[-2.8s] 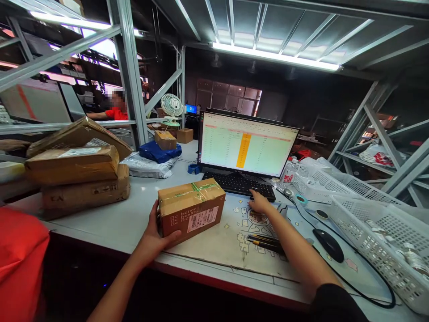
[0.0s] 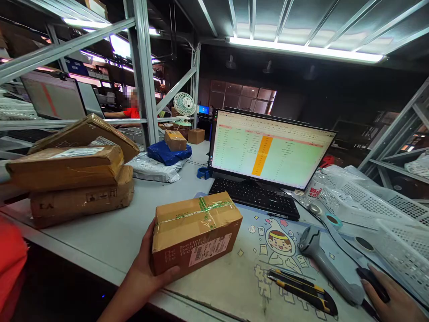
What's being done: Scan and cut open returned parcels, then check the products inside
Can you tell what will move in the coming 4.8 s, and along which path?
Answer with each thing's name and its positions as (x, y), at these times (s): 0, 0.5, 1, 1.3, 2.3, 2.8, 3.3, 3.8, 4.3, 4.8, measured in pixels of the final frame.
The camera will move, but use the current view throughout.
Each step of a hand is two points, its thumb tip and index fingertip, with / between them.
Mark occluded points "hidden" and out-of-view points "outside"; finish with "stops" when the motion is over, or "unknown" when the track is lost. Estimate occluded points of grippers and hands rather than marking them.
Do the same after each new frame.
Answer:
brown cardboard shipping box: (196, 234) (197, 235) (199, 231) (208, 240) (211, 245) (208, 234) (218, 229) (219, 229) (221, 233) (224, 235)
black computer mouse: (374, 284) (375, 282) (377, 280) (391, 300) stops
black and yellow utility knife: (303, 291) (303, 291) (303, 291) (289, 284) (287, 314) (277, 238) (273, 228) (273, 230) (278, 249) (271, 212)
left hand: (180, 257)/(156, 220) (180, 257)/(156, 218) (181, 257)/(157, 216) (184, 276)/(175, 219) (186, 280)/(187, 244) outside/(223, 295) (192, 235)/(195, 202) (199, 246)/(204, 216) (202, 251)/(206, 218) (198, 253)/(208, 215)

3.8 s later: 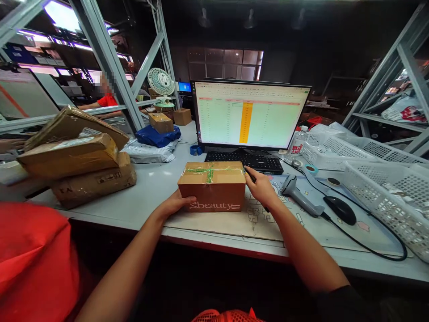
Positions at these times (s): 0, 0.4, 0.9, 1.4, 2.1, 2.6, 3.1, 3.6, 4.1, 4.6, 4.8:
brown cardboard shipping box: (212, 186) (214, 188) (216, 188) (216, 195) (212, 194) (217, 194) (216, 195) (214, 190) (218, 189) (216, 188) (219, 191)
black and yellow utility knife: (251, 176) (252, 185) (242, 162) (210, 154) (255, 174) (256, 207) (265, 213) stops
left hand: (197, 197)/(199, 180) (199, 199)/(201, 181) (196, 201)/(202, 179) (196, 203)/(200, 178) (202, 188)/(195, 161) (221, 169)/(215, 174) (218, 164)/(213, 173) (216, 194)/(216, 187) (218, 194)/(218, 184) (216, 197)/(217, 187) (216, 197)/(216, 187)
right hand: (244, 175)/(241, 167) (247, 186)/(242, 176) (245, 164)/(239, 155) (197, 168)/(195, 170) (252, 175)/(244, 171) (254, 202)/(251, 199) (214, 168)/(213, 169) (216, 173)/(217, 164) (215, 155)/(229, 162) (213, 152)/(225, 157) (212, 160)/(219, 158)

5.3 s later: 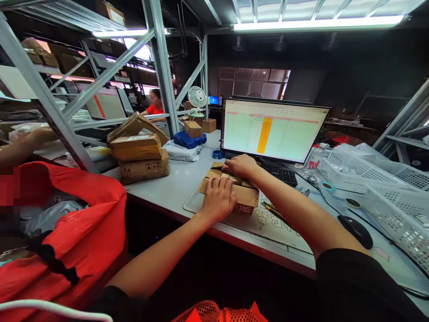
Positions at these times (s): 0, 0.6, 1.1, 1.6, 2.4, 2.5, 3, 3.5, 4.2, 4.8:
brown cardboard shipping box: (235, 188) (236, 187) (236, 187) (232, 188) (233, 192) (234, 192) (254, 202) (254, 204) (223, 183) (228, 191)
black and yellow utility knife: (273, 211) (273, 211) (273, 211) (273, 211) (275, 211) (278, 209) (258, 214) (256, 207) (296, 202) (278, 209)
left hand: (231, 192)/(231, 184) (233, 189)/(234, 183) (233, 190)/(234, 184) (224, 175)/(228, 171) (225, 177)/(217, 177) (230, 180)/(217, 183) (256, 183)/(243, 190) (252, 185)/(241, 193) (207, 164)/(207, 169) (234, 184)/(232, 177)
right hand: (220, 168)/(228, 167) (223, 157)/(231, 161) (224, 156)/(230, 162) (261, 165)/(260, 166) (277, 215)/(278, 212) (281, 216)/(283, 214) (279, 229)/(251, 207) (284, 217)/(255, 202) (292, 202)/(292, 195) (274, 210)/(272, 200)

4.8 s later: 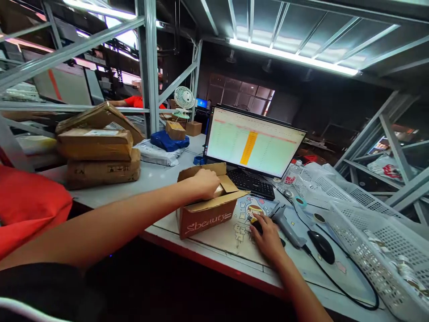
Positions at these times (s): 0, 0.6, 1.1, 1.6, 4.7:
brown cardboard shipping box: (208, 206) (244, 217) (241, 223) (247, 214) hidden
small beige product box: (219, 190) (213, 212) hidden hidden (200, 193)
left hand: (215, 198)/(214, 189) (224, 226)/(225, 189) unknown
right hand: (254, 226)/(252, 215) (243, 247)/(244, 222) (259, 243)/(265, 220) (267, 222)/(267, 206) unknown

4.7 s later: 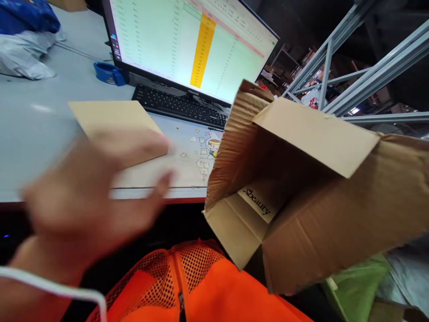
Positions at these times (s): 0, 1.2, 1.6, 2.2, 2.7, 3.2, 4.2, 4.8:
small beige product box: (117, 127) (117, 127) (117, 127) (117, 127) (127, 134) (144, 141) (151, 152) (146, 159)
flat printed product sachet: hidden hidden hidden (173, 155) (203, 125) (192, 154) (162, 93) (139, 106)

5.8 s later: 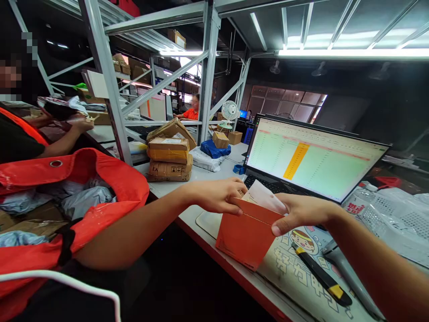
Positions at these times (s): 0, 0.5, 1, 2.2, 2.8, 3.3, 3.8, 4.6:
small beige product box: (247, 231) (247, 228) (249, 231) (251, 230) (251, 229) (252, 220) (258, 200) (255, 204)
grey handheld barcode scanner: (349, 271) (349, 271) (349, 271) (349, 271) (349, 271) (347, 262) (328, 265) (336, 255)
right hand: (273, 234)/(257, 225) (255, 223)/(244, 210) (260, 224)/(247, 209) (261, 225)/(257, 221) (268, 226)/(254, 211) (348, 277)/(364, 271) (334, 282)/(331, 285) (333, 266)/(340, 263)

